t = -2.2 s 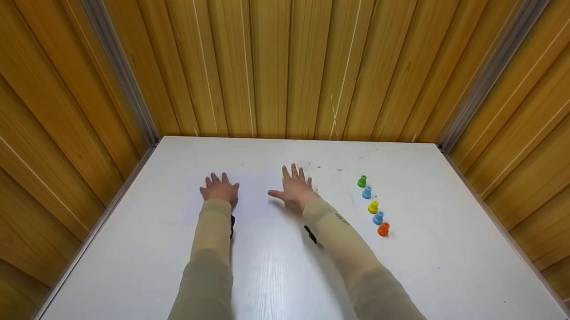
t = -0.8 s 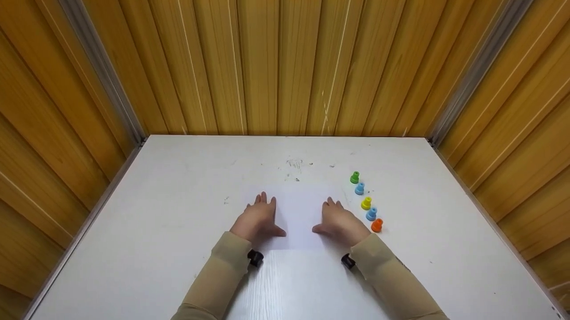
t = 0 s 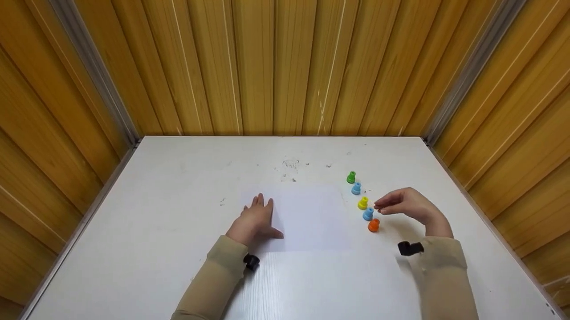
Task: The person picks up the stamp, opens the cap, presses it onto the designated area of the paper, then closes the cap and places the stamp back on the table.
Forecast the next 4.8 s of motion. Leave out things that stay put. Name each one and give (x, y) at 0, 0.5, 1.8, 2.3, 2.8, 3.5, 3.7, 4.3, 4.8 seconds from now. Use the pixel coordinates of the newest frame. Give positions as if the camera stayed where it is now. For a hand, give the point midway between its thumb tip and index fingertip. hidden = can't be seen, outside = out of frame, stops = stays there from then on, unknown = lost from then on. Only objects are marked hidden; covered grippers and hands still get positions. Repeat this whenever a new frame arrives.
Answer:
orange stamp: (374, 226) (374, 226) (315, 187) (288, 180) (289, 178) (279, 196) (279, 196) (280, 196) (280, 186)
orange stamp cap: hidden hidden (314, 193) (283, 183) (275, 180) (262, 178) stops
left hand: (281, 220) (281, 220) (291, 197) (290, 187) (282, 183) (269, 180) stops
right hand: (383, 211) (380, 225) (320, 186) (293, 180) (295, 178) (281, 197) (281, 199) (282, 199) (283, 189)

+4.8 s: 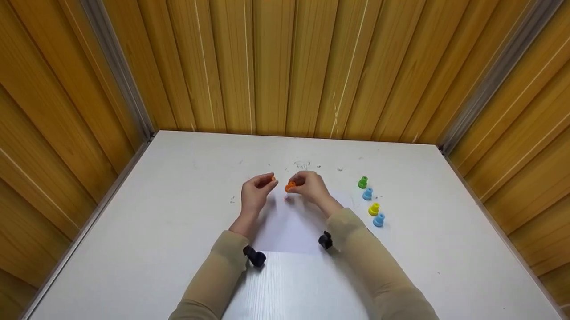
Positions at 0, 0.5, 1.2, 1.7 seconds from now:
orange stamp: (290, 187) (303, 181) stops
orange stamp cap: (273, 178) (283, 182) (291, 186) (295, 184)
left hand: (280, 180) (289, 185) (295, 189) (290, 193)
right hand: (293, 190) (308, 184) (300, 188) (306, 184)

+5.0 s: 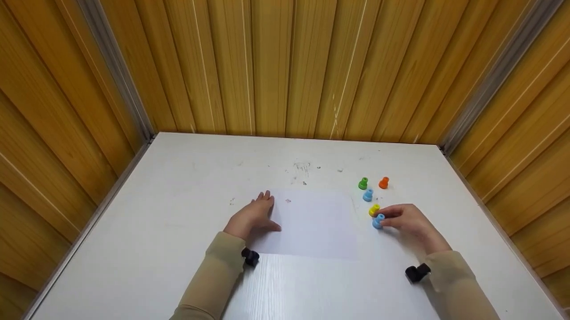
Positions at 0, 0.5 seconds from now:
light blue stamp: (379, 220) (363, 201)
left hand: (282, 215) (289, 205)
right hand: (381, 221) (366, 200)

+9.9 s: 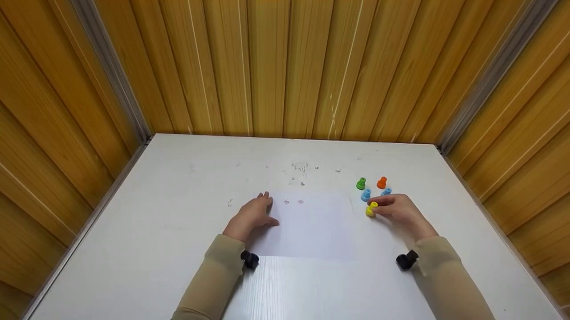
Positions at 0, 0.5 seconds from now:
yellow stamp: (371, 209) (360, 197)
right hand: (375, 209) (364, 196)

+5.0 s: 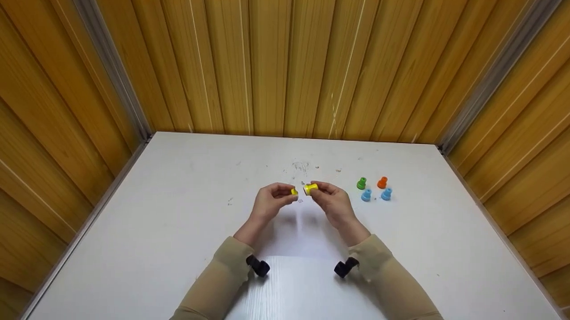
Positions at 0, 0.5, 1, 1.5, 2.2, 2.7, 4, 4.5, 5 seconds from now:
yellow stamp: (311, 188) (305, 193) (305, 193) (320, 187) (388, 191) (394, 204) hidden hidden hidden
yellow stamp cap: (294, 191) (298, 195) (298, 195) (315, 190) (383, 194) (391, 208) hidden hidden hidden
left hand: (300, 195) (305, 199) (306, 200) (290, 197) (274, 213) unknown
right hand: (316, 189) (311, 195) (309, 196) (326, 188) (392, 193) (399, 205) (378, 185) (368, 195) (367, 195)

